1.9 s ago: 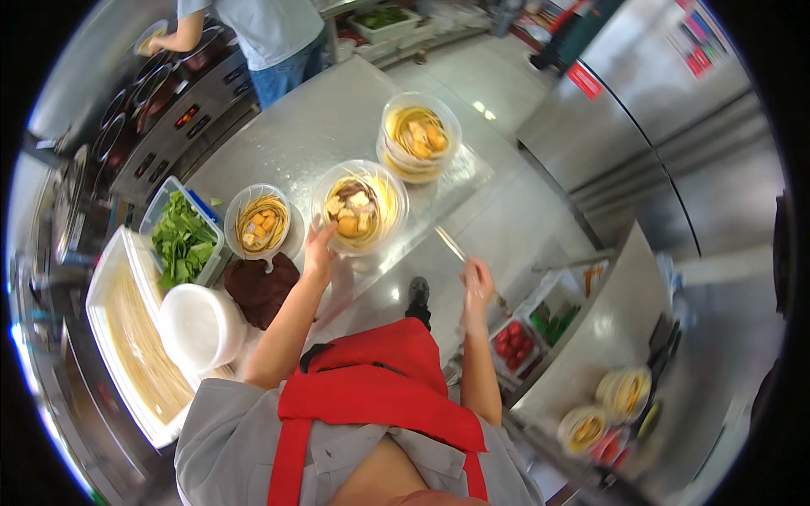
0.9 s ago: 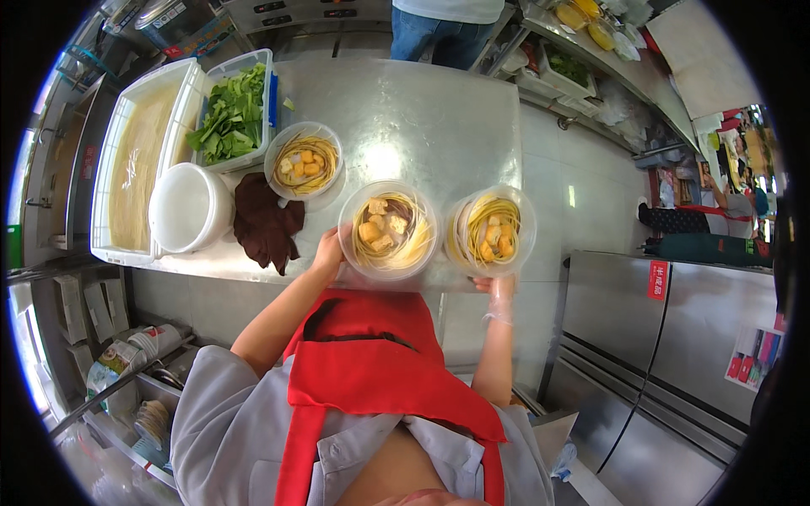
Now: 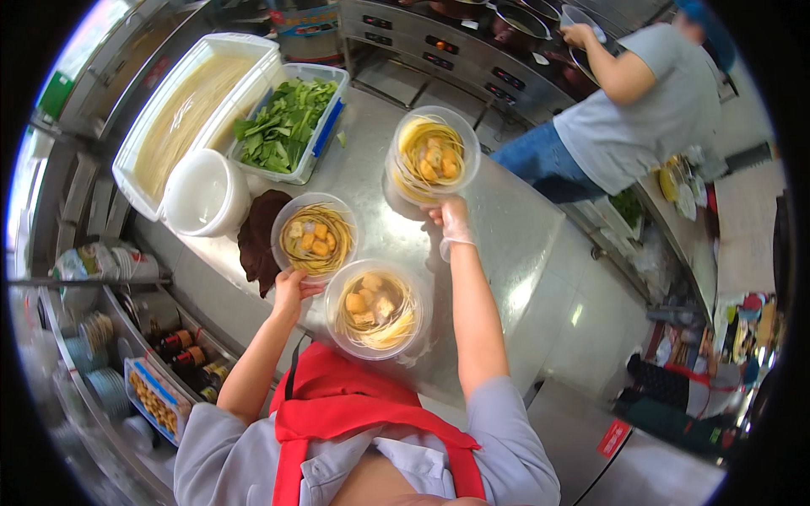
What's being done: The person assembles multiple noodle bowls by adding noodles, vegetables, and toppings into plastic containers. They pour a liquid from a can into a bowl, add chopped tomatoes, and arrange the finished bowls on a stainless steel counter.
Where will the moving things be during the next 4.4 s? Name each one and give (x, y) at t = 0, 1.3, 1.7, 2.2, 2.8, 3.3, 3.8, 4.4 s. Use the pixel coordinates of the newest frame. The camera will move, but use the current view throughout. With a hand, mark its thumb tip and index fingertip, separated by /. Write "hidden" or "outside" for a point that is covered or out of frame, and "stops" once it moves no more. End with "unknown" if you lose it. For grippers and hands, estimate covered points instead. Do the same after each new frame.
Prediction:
stack of plastic noodle bowls: (432, 157) (380, 151) stops
stack of noodle bowls with tofu: (376, 310) (503, 324) (471, 205) (456, 199) stops
plastic noodle bowl: (315, 238) (348, 313) (348, 313) (349, 313) (517, 252) stops
plastic noodle bowl: outside outside outside outside outside outside outside (472, 435)
empty clear plastic container: hidden (439, 276) (276, 244) (201, 185) hidden hidden hidden hidden
left hand: (303, 269)/(313, 268) (414, 255)/(404, 241) (247, 278)/(250, 271) (183, 217)/(191, 225) (329, 412)/(329, 408) outside outside (444, 440)/(428, 422)
right hand: (437, 191)/(428, 197) (524, 336)/(523, 332) (496, 220)/(494, 225) (384, 310)/(389, 294) (537, 263)/(531, 260) (470, 332)/(461, 332) (444, 434)/(444, 434) (487, 401)/(477, 385)

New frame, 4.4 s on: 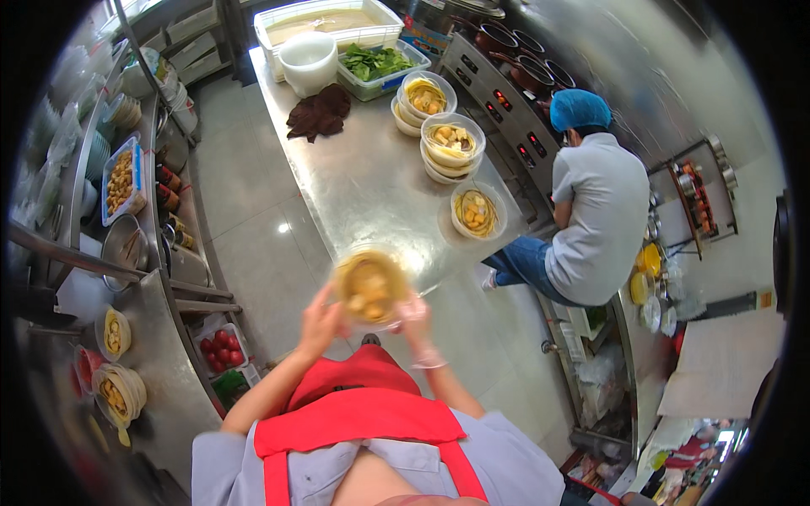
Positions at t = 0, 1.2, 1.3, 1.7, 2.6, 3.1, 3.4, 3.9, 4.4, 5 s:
plastic noodle bowl: (370, 287) (466, 202) stops
stack of empty white containers: (309, 62) (317, 65) (315, 65) (198, 73) (93, 56) (145, 10) outside outside outside hidden
short stack of empty white containers: hidden (97, 62) (97, 62) (97, 62) (100, 66) (144, 22) (179, 2) outside outside hidden
left hand: (337, 306)/(334, 283) (302, 67)/(307, 63) (300, 70)/(306, 61) (174, 80)/(185, 74) unknown
right hand: (395, 299)/(395, 284) (341, 68)/(341, 69) (340, 68)/(341, 68) (230, 66)/(229, 72) (111, 46)/(109, 57) (162, 7)/(159, 14) outside outside outside (214, 38)/(217, 43)

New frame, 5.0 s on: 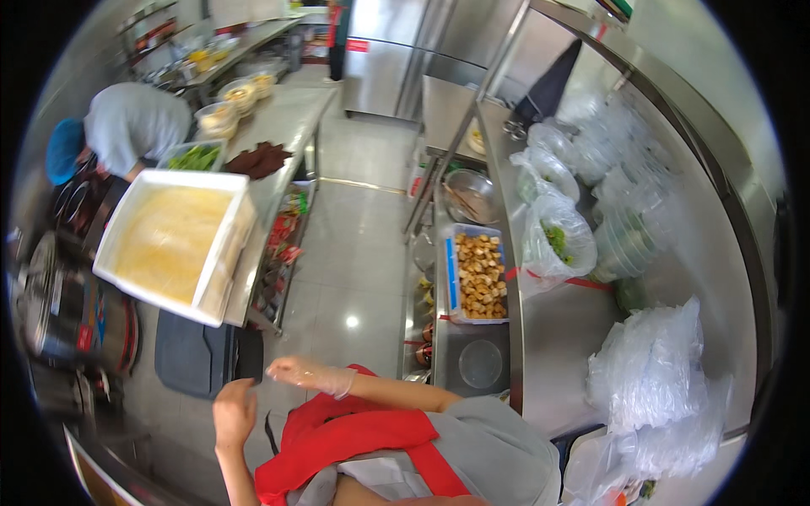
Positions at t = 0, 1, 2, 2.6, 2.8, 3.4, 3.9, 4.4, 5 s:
bag-lined bowl of lettuce: (547, 177) (547, 177) (547, 177) (549, 159) (539, 151) (490, 119) (466, 123) (458, 117) (457, 113)
bag-lined bowl of dark greens: (558, 240) (558, 240) (535, 186) (546, 189) stops
green lettuce leaf: hidden hidden hidden hidden (533, 134) (486, 94) (460, 96) (451, 91) (450, 93)
left hand: (251, 398)/(248, 384) (468, 148)/(478, 139) (502, 179)/(515, 161) (527, 152)/(534, 142) (509, 146)/(513, 141) (451, 113)/(457, 108) (427, 117)/(433, 113) (419, 114)/(425, 109) (420, 114)/(422, 108)
right hand: (275, 377)/(275, 377) (475, 165)/(478, 160) (478, 205)/(491, 196) (533, 266)/(550, 273) (527, 243)/(539, 254) (482, 158)/(490, 157) (463, 124)/(468, 113) (457, 116)/(463, 105) (467, 112)/(467, 105)

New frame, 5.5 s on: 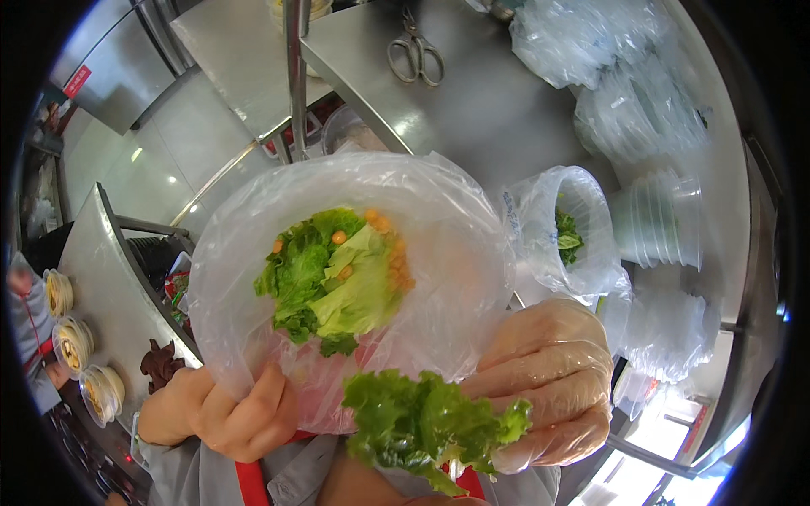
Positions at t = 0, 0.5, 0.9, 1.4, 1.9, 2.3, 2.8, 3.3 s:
bag-lined bowl of lettuce: (352, 281) (350, 293) (346, 302) (320, 259) (414, 171) (416, 153) (480, 117) (498, 117)
green lettuce leaf: (428, 424) (415, 450) (416, 457) (351, 277) (409, 174) (396, 160) (467, 118) (494, 121)
left hand: (273, 391)/(279, 384) (272, 403)/(275, 398) (272, 406)/(275, 401) (277, 341)/(276, 341) (357, 239)/(362, 234) (379, 241)/(373, 232) (457, 177)/(460, 158) (430, 179)/(423, 129)
right hand: (464, 406)/(479, 414) (471, 440)/(493, 434) (482, 453)/(506, 444) (405, 268)/(397, 264) (512, 313)/(524, 302) (481, 288)/(479, 273) (399, 254)/(390, 246) (401, 264)/(399, 254)

